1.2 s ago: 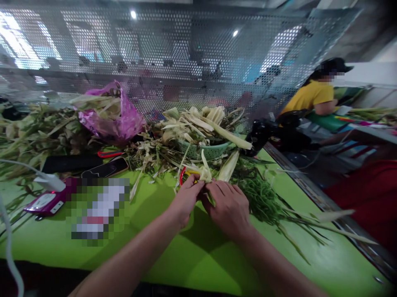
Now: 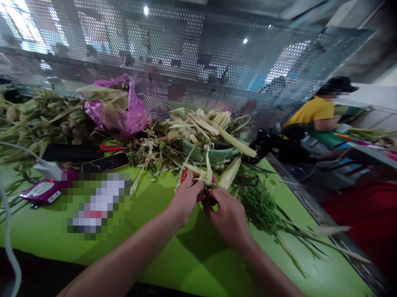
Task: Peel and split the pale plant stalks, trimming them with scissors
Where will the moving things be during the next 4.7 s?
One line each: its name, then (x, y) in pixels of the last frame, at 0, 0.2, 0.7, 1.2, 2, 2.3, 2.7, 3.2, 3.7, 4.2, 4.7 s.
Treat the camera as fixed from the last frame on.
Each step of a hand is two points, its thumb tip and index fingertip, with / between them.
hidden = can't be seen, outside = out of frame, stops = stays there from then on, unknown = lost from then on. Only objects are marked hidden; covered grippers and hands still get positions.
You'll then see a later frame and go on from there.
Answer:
pale stalk piece with split husk strips: (207, 179) (206, 179) (208, 182) (209, 183) (220, 192) (225, 199) (225, 198) (210, 183) (204, 178) (209, 179) (207, 178)
left hand: (207, 182)/(207, 176) (206, 179)/(207, 174) (209, 183)/(209, 181) (205, 185)/(206, 183) (219, 193)/(219, 196) (224, 205)/(227, 207) (224, 201)/(223, 208) (211, 180)/(212, 185) (205, 175)/(206, 176) (215, 184)/(213, 180) (207, 179)/(206, 176)
right hand: (207, 200)/(208, 203) (207, 204)/(207, 206) (213, 190)/(214, 186) (218, 188)/(218, 192) (227, 184)/(225, 181) (221, 190)/(222, 190) (232, 181)/(229, 180) (217, 189)/(218, 193) (220, 190)/(224, 187) (213, 196)/(213, 202) (211, 201)/(211, 205)

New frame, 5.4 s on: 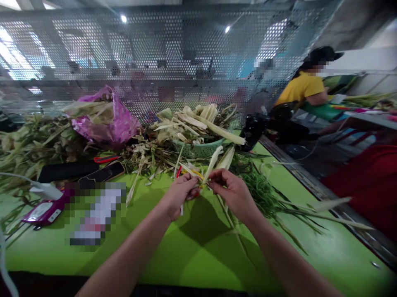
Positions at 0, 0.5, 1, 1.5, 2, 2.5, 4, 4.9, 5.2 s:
pale stalk piece with split husk strips: (202, 181) (207, 183) (208, 184) (212, 192) (199, 176) (200, 175) (193, 175) (198, 175) (199, 177)
left hand: (202, 177)/(199, 182) (208, 183)/(208, 191) (207, 190)/(207, 195) (216, 201)/(220, 208) (199, 175)/(201, 175) (203, 177)/(205, 174) (196, 173)/(193, 171) (198, 177)/(198, 172) (202, 180)/(200, 172)
right hand: (208, 183)/(208, 179) (211, 181)/(212, 182) (213, 180)/(215, 176) (209, 183)/(209, 183) (205, 186)/(209, 188) (205, 191)/(207, 193) (202, 193)/(200, 196) (205, 185)/(205, 187) (205, 184)/(204, 188)

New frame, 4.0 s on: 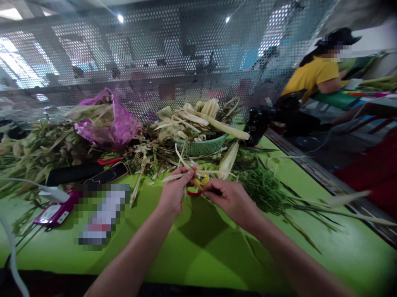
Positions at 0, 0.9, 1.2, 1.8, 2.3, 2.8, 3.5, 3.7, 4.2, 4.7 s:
pale stalk piece with split husk strips: (195, 173) (200, 173) (202, 175) (204, 175) (209, 180) (208, 179) (198, 172) (199, 171) (198, 176) (201, 179)
left hand: (197, 172)/(195, 169) (200, 176)/(200, 170) (204, 178)/(202, 170) (205, 177)/(202, 172) (210, 183)/(207, 178) (211, 184)/(209, 181) (201, 174)/(198, 172) (200, 173)/(197, 173) (201, 176)/(199, 176) unknown
right hand: (205, 191)/(204, 194) (208, 183)/(208, 185) (207, 182)/(207, 186) (208, 181)/(207, 183) (215, 174)/(216, 177) (215, 176)/(219, 182) (209, 183)/(210, 179) (204, 187)/(206, 189) (205, 185)/(204, 179) (208, 191)/(205, 191)

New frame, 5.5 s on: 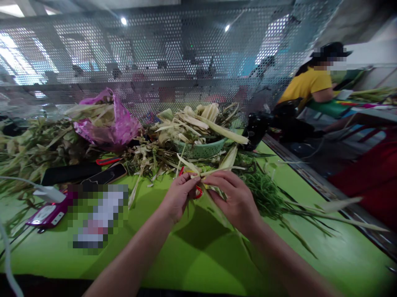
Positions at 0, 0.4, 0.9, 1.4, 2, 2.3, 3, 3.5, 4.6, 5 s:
pale stalk piece with split husk strips: (200, 177) (205, 179) (208, 179) (202, 177) (208, 181) (211, 183) (210, 185) (206, 187) (204, 190) (202, 189)
left hand: (203, 178)/(201, 178) (208, 182)/(207, 180) (212, 182)/(208, 182) (201, 177)/(200, 181) (213, 192)/(215, 191) (216, 194)/(217, 195) (211, 193)/(211, 194) (209, 194)/(205, 193) (205, 199)/(204, 202) (205, 198)/(205, 200)
right hand: (211, 188)/(203, 184) (212, 184)/(209, 183) (214, 181)/(218, 182) (214, 181)/(212, 178) (211, 184)/(214, 184) (211, 187)/(211, 174) (222, 178)/(223, 178) (214, 189)/(213, 192) (209, 189)/(209, 191) (211, 190)/(202, 187)

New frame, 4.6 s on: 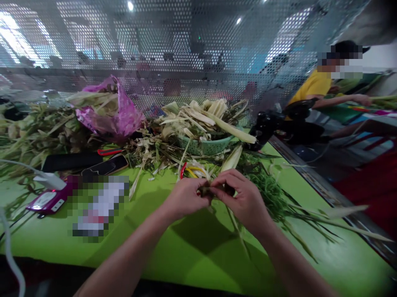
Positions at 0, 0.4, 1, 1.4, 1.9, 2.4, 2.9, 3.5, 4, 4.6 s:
pale stalk piece with split husk strips: (207, 187) (205, 186) (208, 183) (199, 172) (196, 169) (198, 170) (193, 167) (204, 177) (208, 180) (214, 181)
left hand: (208, 196)/(206, 199) (208, 195)/(208, 198) (215, 199)/(212, 198) (205, 174)/(202, 173) (200, 169)/(195, 168) (205, 172)/(201, 168) (199, 167)/(195, 164) (209, 175)/(208, 177) (212, 180)/(212, 180) (218, 185)/(220, 184)
right hand: (214, 187)/(213, 189) (215, 188)/(206, 184) (215, 186)/(206, 178) (213, 187)/(208, 182) (195, 188)/(198, 184) (201, 187)/(201, 187) (202, 195)/(204, 202) (215, 175)/(214, 179) (217, 176)/(214, 176) (222, 174)/(222, 179)

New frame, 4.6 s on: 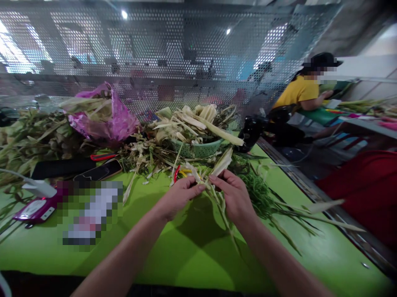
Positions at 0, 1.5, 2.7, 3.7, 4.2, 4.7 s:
pale stalk piece with split husk strips: (205, 181) (207, 183) (197, 176) (197, 178) (204, 181) (208, 185)
left hand: (208, 186)/(210, 185) (207, 184)/(209, 189) (199, 176)/(195, 173) (198, 175)/(196, 178) (204, 183)/(204, 183) (210, 192)/(209, 190)
right hand: (212, 175)/(213, 180) (211, 177)/(210, 179) (197, 185)/(200, 186) (201, 182)/(200, 182) (210, 177)/(211, 181) (210, 178)/(212, 178)

